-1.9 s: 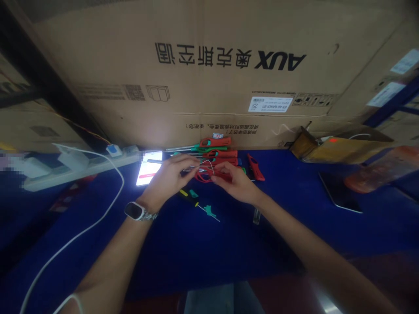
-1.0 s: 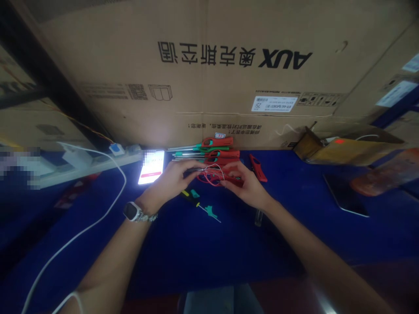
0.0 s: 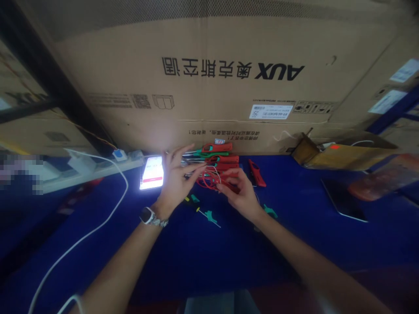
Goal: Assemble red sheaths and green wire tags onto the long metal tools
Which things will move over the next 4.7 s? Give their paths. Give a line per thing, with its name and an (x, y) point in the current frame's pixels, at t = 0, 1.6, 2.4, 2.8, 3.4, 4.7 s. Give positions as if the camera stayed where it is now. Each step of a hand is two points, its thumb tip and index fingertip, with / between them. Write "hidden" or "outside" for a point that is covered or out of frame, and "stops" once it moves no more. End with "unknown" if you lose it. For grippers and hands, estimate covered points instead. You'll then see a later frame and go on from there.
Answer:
left hand: (204, 168)/(207, 164) (197, 157)/(201, 172) (203, 164)/(202, 170) (203, 165)/(203, 168) (204, 164)/(200, 167) (206, 163)/(203, 171)

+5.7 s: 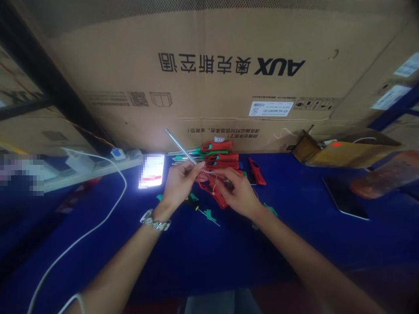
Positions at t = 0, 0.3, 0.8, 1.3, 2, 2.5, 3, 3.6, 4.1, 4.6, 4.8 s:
left hand: (206, 166)/(200, 174) (206, 164)/(200, 175) (203, 161)/(200, 170) (204, 159)/(202, 166) (198, 155)/(198, 163) (193, 153)/(193, 159) (193, 153)/(192, 160) (193, 154)/(192, 161) (197, 155)/(195, 163) (198, 157)/(199, 162) (197, 155)/(200, 162)
right hand: (217, 182)/(211, 174) (215, 180)/(211, 180) (215, 181)/(211, 182) (217, 183)/(215, 185) (220, 186)/(212, 173) (216, 186)/(217, 179) (217, 187)/(219, 184) (212, 187)/(217, 179) (211, 189)/(212, 191) (211, 188)/(218, 190) (210, 188)/(217, 190)

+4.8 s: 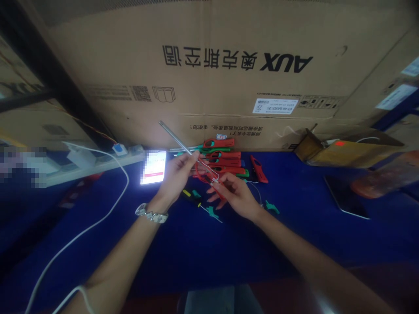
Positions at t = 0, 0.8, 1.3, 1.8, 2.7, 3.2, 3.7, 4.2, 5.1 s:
red long-nozzle lighter with exposed wires: (205, 172) (210, 168) (214, 166) (212, 177) (211, 177) (210, 181) (210, 190) (207, 186) (204, 181)
left hand: (201, 152)/(203, 158) (220, 169)/(211, 162) (214, 174)/(219, 172) (212, 173)/(213, 174) (208, 169)/(208, 171) (209, 175)/(214, 176) (208, 183)/(213, 185) (188, 179)/(200, 172) (190, 168)/(198, 167)
right hand: (213, 185)/(220, 186) (217, 184)/(220, 186) (218, 182)/(222, 184) (217, 183)/(216, 176) (222, 182)/(215, 175) (220, 184)/(217, 181) (216, 191)/(219, 184) (218, 179)/(220, 182) (219, 179)/(218, 175)

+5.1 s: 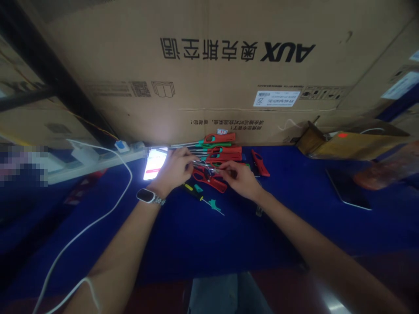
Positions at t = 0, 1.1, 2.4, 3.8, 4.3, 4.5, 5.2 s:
red long-nozzle lighter with exposed wires: (206, 176) (204, 182) (206, 179) (213, 181) (210, 180) stops
left hand: (191, 163)/(199, 162) (190, 169)/(200, 169) (200, 182)/(208, 169) (211, 185)/(212, 185) (205, 181)/(206, 183) (204, 181)/(205, 184) (201, 179)/(203, 184)
right hand: (221, 173)/(219, 170) (211, 185)/(210, 181) (216, 184)/(212, 178) (224, 184)/(216, 182) (218, 184)/(213, 181) (218, 185)/(212, 182) (212, 184)/(215, 179)

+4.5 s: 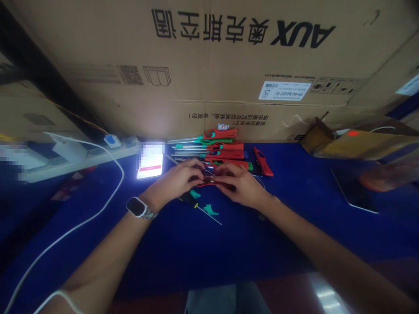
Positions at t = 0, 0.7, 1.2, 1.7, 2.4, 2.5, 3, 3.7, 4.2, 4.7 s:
left hand: (203, 180)/(203, 183) (200, 178)/(201, 184) (204, 181)/(207, 174) (205, 181)/(206, 181) (205, 181)/(209, 181) (205, 181)/(209, 181) (207, 181)/(208, 180) (205, 180)/(207, 180) (201, 185)/(206, 186) (207, 174)/(210, 175)
right hand: (218, 185)/(211, 182) (212, 183)/(214, 178) (211, 183)/(214, 177) (211, 183)/(213, 181) (217, 191)/(210, 185) (216, 191)/(210, 183) (215, 196)/(209, 186) (216, 192)/(208, 183) stops

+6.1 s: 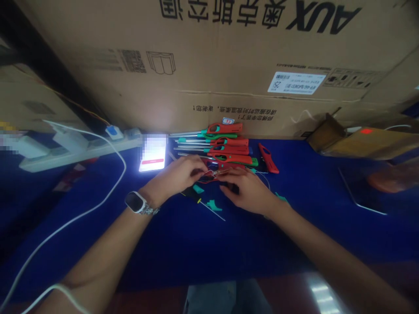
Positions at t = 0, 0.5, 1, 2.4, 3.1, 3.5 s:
red long-nozzle lighter with exposed wires: (210, 175) (209, 176) (209, 174) (205, 171) (206, 170) (219, 171)
left hand: (201, 172)/(208, 174) (202, 170)/(208, 175) (204, 171)/(209, 174) (195, 169)/(199, 166) (197, 167)/(202, 168) (209, 169)/(214, 171)
right hand: (222, 186)/(213, 180) (222, 184)/(214, 179) (215, 170)/(212, 172) (217, 170)/(215, 173) (217, 170)/(215, 173) (228, 173)/(226, 175)

